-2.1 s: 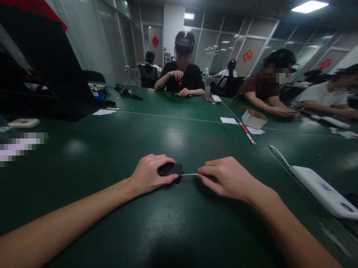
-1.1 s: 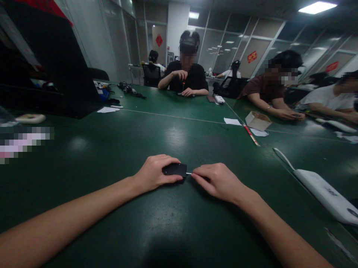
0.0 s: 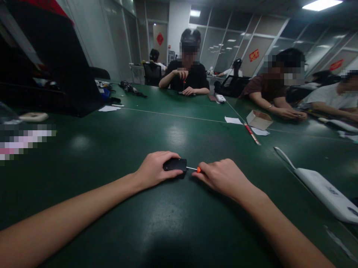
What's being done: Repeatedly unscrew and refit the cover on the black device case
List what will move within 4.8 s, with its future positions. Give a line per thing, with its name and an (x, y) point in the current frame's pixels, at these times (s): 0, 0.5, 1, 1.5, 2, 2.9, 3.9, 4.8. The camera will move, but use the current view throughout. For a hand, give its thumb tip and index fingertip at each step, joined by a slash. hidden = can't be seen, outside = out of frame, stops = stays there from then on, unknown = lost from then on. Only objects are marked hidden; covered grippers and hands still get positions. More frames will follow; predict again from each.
orange-handled screwdriver: (199, 170) (196, 169) (198, 172) (194, 172) (203, 162) (175, 162) (190, 173) (201, 163)
black device case with green circuit board: (176, 169) (177, 172) (178, 174) (178, 174) (178, 174) (179, 172) (178, 173) (169, 153)
flat black case cover: (175, 165) (177, 169) (178, 170) (177, 170) (177, 170) (179, 169) (177, 169) (165, 153)
left hand: (180, 172)/(180, 159) (182, 178)/(182, 163) (183, 180)/(182, 165) (183, 180)/(182, 165) (184, 183)/(182, 164) (185, 180)/(182, 166) (181, 184)/(183, 165) (177, 161)/(179, 152)
right hand: (194, 174)/(203, 172) (190, 173)/(195, 174) (192, 176)/(201, 175) (189, 177)/(197, 176) (205, 157)/(210, 160) (175, 158)/(191, 163) (179, 184)/(187, 177) (179, 163)/(194, 176)

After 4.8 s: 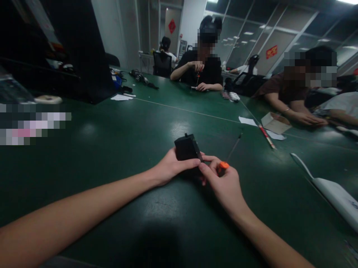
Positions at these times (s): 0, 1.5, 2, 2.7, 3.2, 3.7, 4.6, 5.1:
orange-handled screwdriver: (225, 165) (213, 163) (216, 174) (221, 168) (211, 170) (209, 169) (228, 169) (212, 167)
black device case with green circuit board: (189, 150) (182, 155) (183, 157) (183, 157) (188, 162) (189, 159) (193, 165) (192, 160)
flat black case cover: (185, 150) (179, 152) (182, 155) (181, 155) (187, 159) (185, 158) (193, 158) (192, 154)
left hand: (199, 161)/(198, 150) (188, 145)/(192, 154) (190, 154)/(189, 157) (191, 150)/(191, 154) (197, 158)/(194, 161) (196, 156)/(195, 154) (191, 164)/(190, 153) (192, 161)/(189, 149)
right hand: (201, 163)/(215, 178) (216, 169)/(210, 166) (214, 175)/(201, 168) (212, 170)/(211, 168) (191, 175)/(195, 177) (193, 173)/(203, 179) (222, 172)/(220, 165) (209, 170)/(210, 165)

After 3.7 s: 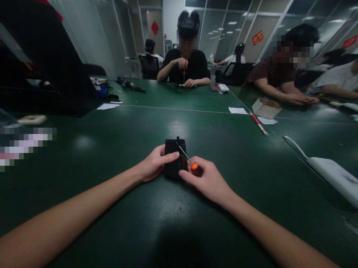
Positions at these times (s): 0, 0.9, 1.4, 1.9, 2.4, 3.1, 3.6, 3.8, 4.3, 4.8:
orange-handled screwdriver: (194, 166) (215, 163) (200, 163) (199, 161) (199, 161) (190, 164) (202, 161) (212, 149) (219, 158) (219, 158)
black device case with green circuit board: (176, 159) (183, 163) (181, 158) (181, 158) (181, 158) (182, 160) (179, 159) (179, 159) (179, 158) (213, 147)
flat black case cover: (172, 158) (182, 156) (180, 152) (180, 152) (181, 152) (182, 155) (177, 147) (165, 130) (159, 133) (168, 139)
left hand: (180, 154)/(182, 152) (179, 163)/(179, 152) (180, 159)/(177, 148) (179, 160)/(178, 148) (179, 159)/(178, 148) (179, 162)/(180, 150) (177, 154)/(176, 143) (159, 132)/(168, 135) (157, 133)/(166, 130) (164, 139)/(175, 135)
right hand: (181, 172)/(192, 176) (211, 166)/(209, 159) (199, 166)/(201, 161) (200, 166)/(200, 164) (205, 164)/(204, 163) (194, 168)/(193, 167) (201, 165)/(203, 161) (211, 152)/(211, 146) (186, 171)/(189, 146) (224, 140)/(211, 139)

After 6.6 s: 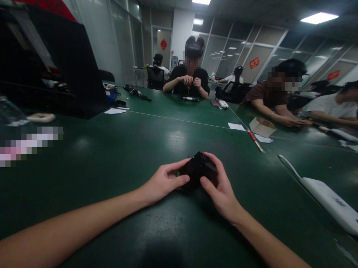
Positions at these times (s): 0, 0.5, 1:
black device case with green circuit board: (199, 171) (195, 177) (187, 173)
left hand: (191, 178)/(193, 160) (184, 167)/(190, 160) (171, 154)/(181, 159)
right hand: (201, 174)/(204, 153) (201, 171)/(198, 166) (198, 172)/(190, 163)

